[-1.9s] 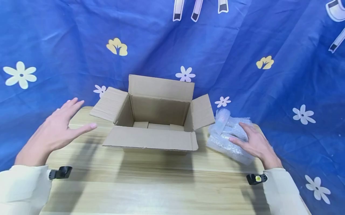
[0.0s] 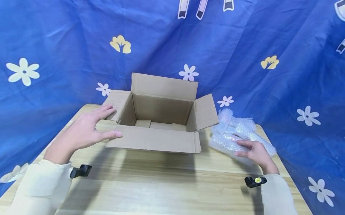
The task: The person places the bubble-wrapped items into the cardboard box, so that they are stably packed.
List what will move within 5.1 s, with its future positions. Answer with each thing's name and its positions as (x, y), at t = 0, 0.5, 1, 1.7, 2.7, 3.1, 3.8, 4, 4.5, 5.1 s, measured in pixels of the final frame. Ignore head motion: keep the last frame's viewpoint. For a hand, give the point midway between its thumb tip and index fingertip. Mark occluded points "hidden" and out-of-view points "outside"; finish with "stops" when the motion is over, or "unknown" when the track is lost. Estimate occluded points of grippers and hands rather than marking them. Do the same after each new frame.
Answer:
bubble-wrapped item with pale contents: (232, 148) (232, 148) (233, 148) (233, 147) (246, 135) (254, 124) (251, 102) (245, 98) (218, 87) (191, 88)
right hand: (228, 148) (225, 149) (226, 149) (226, 150) (241, 137) (250, 125) (247, 103) (240, 98) (213, 88) (184, 87)

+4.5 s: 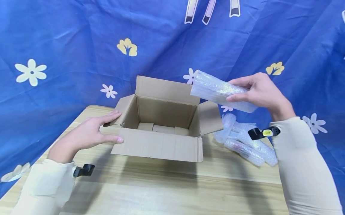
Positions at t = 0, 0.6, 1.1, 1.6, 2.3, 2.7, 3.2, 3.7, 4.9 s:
bubble-wrapped item with pale contents: (224, 92) (196, 91) (182, 97) (171, 100) (162, 108) (160, 114) (159, 119) (158, 124) (160, 127)
right hand: (218, 92) (190, 91) (175, 97) (163, 100) (154, 109) (152, 114) (152, 118) (153, 122) (164, 104)

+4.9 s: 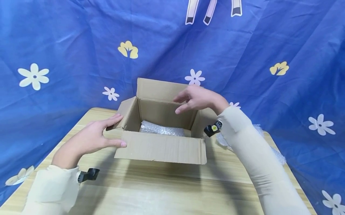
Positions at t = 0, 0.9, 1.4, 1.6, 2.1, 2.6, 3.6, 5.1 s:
right hand: (166, 107) (204, 108) (225, 114) (231, 118) (239, 128) (242, 138) (242, 151) (243, 158)

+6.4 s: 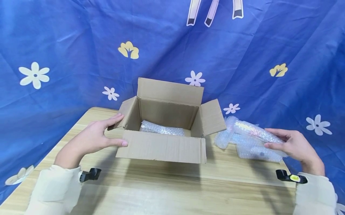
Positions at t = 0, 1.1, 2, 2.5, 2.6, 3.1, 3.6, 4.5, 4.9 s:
bubble-wrapped item with pink contents: (259, 135) (250, 109) (215, 97) (191, 102) (188, 103) (178, 109) (172, 115) (168, 124) hidden
right hand: (258, 137) (248, 110) (211, 97) (186, 102) (183, 103) (171, 108) (165, 114) (155, 125) (157, 127)

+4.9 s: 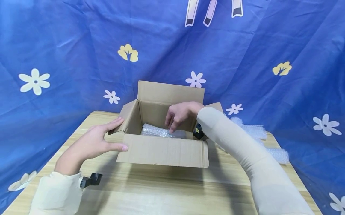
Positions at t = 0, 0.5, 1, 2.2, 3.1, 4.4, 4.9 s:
right hand: (158, 129) (162, 117) (170, 109) (223, 112) (249, 128) (260, 149) (259, 153)

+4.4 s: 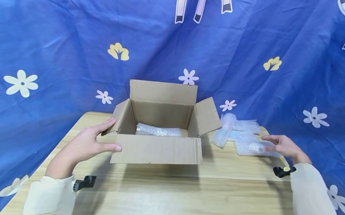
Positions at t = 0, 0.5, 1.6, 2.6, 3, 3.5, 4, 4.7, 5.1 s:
bubble-wrapped item with a dark spot: (258, 149) (258, 148) (254, 151) (254, 132) (256, 123) (251, 111) (232, 105) (199, 98) (183, 100)
right hand: (254, 144) (252, 148) (247, 151) (249, 134) (251, 124) (247, 113) (226, 105) (192, 99) (177, 102)

